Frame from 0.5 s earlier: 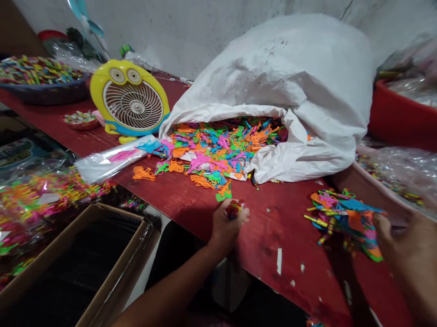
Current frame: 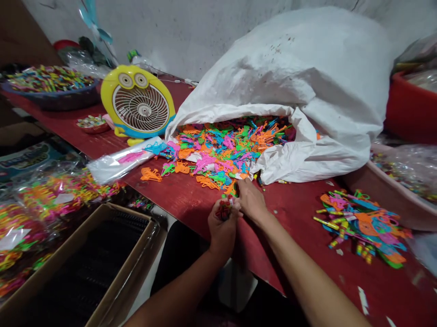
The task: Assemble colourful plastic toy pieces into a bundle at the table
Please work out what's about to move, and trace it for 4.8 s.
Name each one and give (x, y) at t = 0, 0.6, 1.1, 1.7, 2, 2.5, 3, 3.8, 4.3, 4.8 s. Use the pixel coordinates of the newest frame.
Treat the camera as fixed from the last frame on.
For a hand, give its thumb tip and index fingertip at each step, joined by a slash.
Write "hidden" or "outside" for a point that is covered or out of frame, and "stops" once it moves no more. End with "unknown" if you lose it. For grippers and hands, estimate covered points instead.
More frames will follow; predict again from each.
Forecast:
bunch of shiny party blowers: (224, 210) (248, 214) (261, 224) (255, 214) (262, 220) (266, 226) (274, 235) (277, 242) (277, 238) (202, 196)
green and orange plastic toy pieces: (231, 191) (263, 217) (277, 237) (279, 238) (294, 230) (294, 232) (305, 242) (304, 248) (307, 244) (383, 228)
left hand: (241, 204)/(236, 205) (262, 212)/(254, 217) (278, 232)/(270, 232) (278, 223)/(270, 220) (279, 224)/(271, 225) (284, 234)/(276, 235) (296, 248)/(281, 248) (297, 259)/(284, 257) (293, 249)/(288, 241) (212, 191)/(210, 187)
right hand: (232, 191)/(237, 188) (266, 226)/(266, 219) (282, 236)/(273, 229) (278, 243)/(275, 229) (303, 224)/(302, 223) (302, 222)/(296, 222) (309, 228)/(302, 231) (308, 232)/(302, 236) (316, 225)/(311, 232) (294, 200)/(293, 191)

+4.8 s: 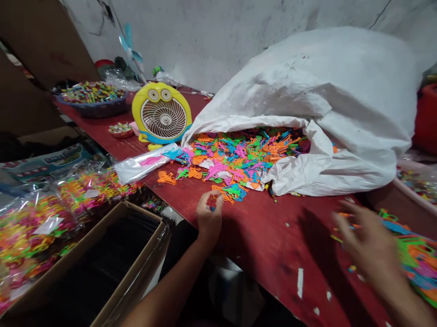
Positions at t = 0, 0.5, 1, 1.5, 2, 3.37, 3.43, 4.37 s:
bunch of shiny party blowers: (212, 202) (234, 209) (245, 211) (237, 210) (237, 214) (272, 236) (272, 236) (248, 226)
blue and green plastic toy pieces: (234, 192) (234, 192) (234, 192) (259, 199) (288, 208) (306, 236) (303, 236) (388, 227)
left hand: (223, 197)/(221, 194) (238, 207)/(238, 200) (249, 213)/(250, 208) (249, 209)/(246, 207) (254, 213)/(248, 210) (284, 239)/(280, 241) (283, 239)/(279, 241) (263, 224)/(257, 227)
right hand: (306, 213)/(305, 204) (255, 208)/(253, 208) (255, 194)/(252, 181) (247, 189)/(238, 180) (280, 205)/(282, 208) (293, 243)/(292, 251) (292, 243)/(292, 251) unknown

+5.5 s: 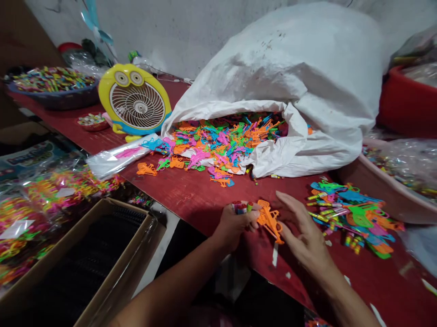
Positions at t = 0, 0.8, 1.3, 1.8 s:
bunch of shiny party blowers: (243, 209) (250, 214) (252, 215) (257, 221)
orange plastic toy pieces: (269, 219) (281, 216) stops
left hand: (261, 210)/(260, 210) (267, 217)/(263, 215) (267, 218)/(264, 216) (268, 223)/(268, 225)
right hand: (278, 220)/(273, 201) (277, 218)/(273, 224) (276, 221)/(274, 229) (278, 217)/(278, 231)

